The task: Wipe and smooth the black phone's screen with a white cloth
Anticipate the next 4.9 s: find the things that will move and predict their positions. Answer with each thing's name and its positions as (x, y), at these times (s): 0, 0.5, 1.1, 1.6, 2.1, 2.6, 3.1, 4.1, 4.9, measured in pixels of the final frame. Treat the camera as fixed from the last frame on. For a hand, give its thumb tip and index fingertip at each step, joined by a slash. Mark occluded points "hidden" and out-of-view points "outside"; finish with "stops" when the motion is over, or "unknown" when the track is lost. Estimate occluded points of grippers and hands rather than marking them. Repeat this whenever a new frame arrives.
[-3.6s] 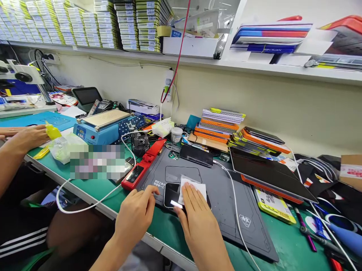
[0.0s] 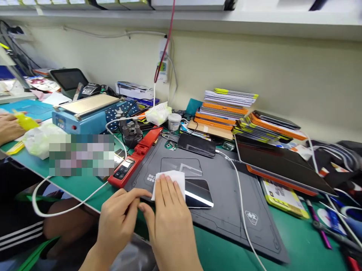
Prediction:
white cloth: (170, 183) (173, 187) (182, 191) (194, 203) (204, 206) (210, 200) (218, 198) (201, 194) (169, 182)
left hand: (136, 194)/(148, 195) (130, 200)/(138, 206) (133, 196)/(142, 203) (133, 196)/(142, 203) (136, 198)/(143, 204) (139, 200)/(148, 203) (148, 209)/(160, 203) (146, 191)/(156, 183) (135, 198)/(150, 185)
right hand: (143, 207)/(158, 181) (148, 206)/(158, 184) (158, 216)/(170, 187) (166, 229)/(181, 198) (179, 232)/(190, 200) (191, 223)/(198, 192) (202, 224)/(211, 195) (187, 225)/(190, 199) (144, 209)/(156, 182)

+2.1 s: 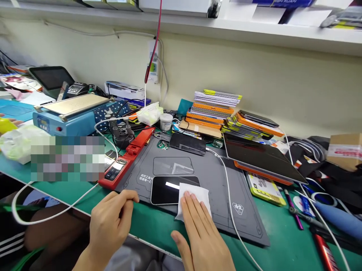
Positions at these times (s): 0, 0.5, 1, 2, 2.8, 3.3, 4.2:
white cloth: (194, 199) (200, 193) (206, 190) (192, 188) (160, 180) (165, 179) (186, 181)
left hand: (128, 197)/(135, 203) (131, 199)/(140, 201) (140, 207)/(151, 200) (138, 190)/(148, 181) (127, 198)/(142, 183) (126, 197)/(142, 185) (126, 198)/(143, 186)
right hand: (171, 226)/(181, 195) (182, 216)/(188, 187) (193, 216)/(200, 188) (179, 219)/(180, 193) (136, 208)/(148, 181) (143, 204)/(152, 180) (166, 209)/(176, 180)

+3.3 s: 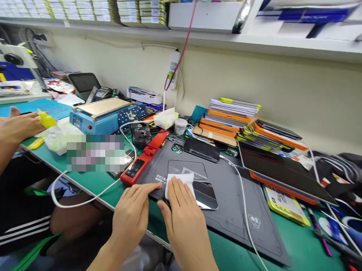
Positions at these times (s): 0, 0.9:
white cloth: (180, 183) (202, 188)
right hand: (160, 204)/(168, 183) (181, 213)/(193, 185)

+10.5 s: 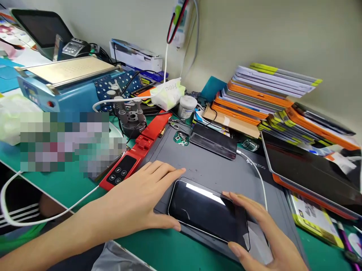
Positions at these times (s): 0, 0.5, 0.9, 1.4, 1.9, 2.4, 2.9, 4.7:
clear glass screen protector: (208, 213) (204, 203) (204, 207) (203, 213) (205, 213) (201, 211) stops
left hand: (178, 225)/(185, 172) (178, 221)/(180, 178) (181, 223)/(180, 179) (180, 220)/(180, 183) (178, 216)/(179, 184) (176, 216)/(178, 182) (169, 214)/(173, 180) (166, 211)/(172, 180)

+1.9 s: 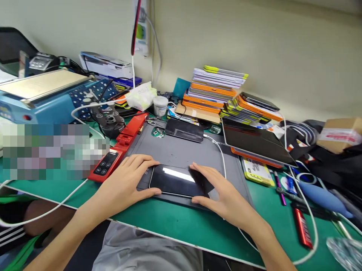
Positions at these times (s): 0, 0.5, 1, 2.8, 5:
left hand: (158, 187)/(158, 165) (157, 189)/(157, 164) (153, 190)/(154, 164) (150, 189)/(153, 165) (158, 189)/(159, 166)
right hand: (193, 198)/(191, 166) (198, 200)/(197, 168) (200, 202)/(198, 170) (218, 201)/(208, 191) (245, 205)/(238, 188)

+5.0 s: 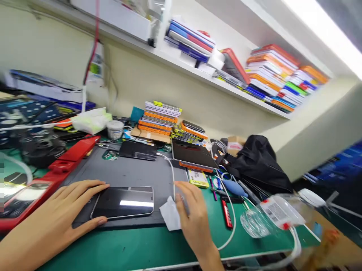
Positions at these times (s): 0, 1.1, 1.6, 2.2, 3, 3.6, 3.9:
white cloth: (171, 214) (152, 200) (148, 189) (146, 201) (134, 187) (128, 191) (126, 188)
right hand: (180, 197)/(175, 185) (146, 217)/(147, 192) (141, 213)/(147, 189) (136, 225)/(145, 195) (130, 208)/(136, 183) (125, 217)/(131, 189) (124, 213)/(129, 186)

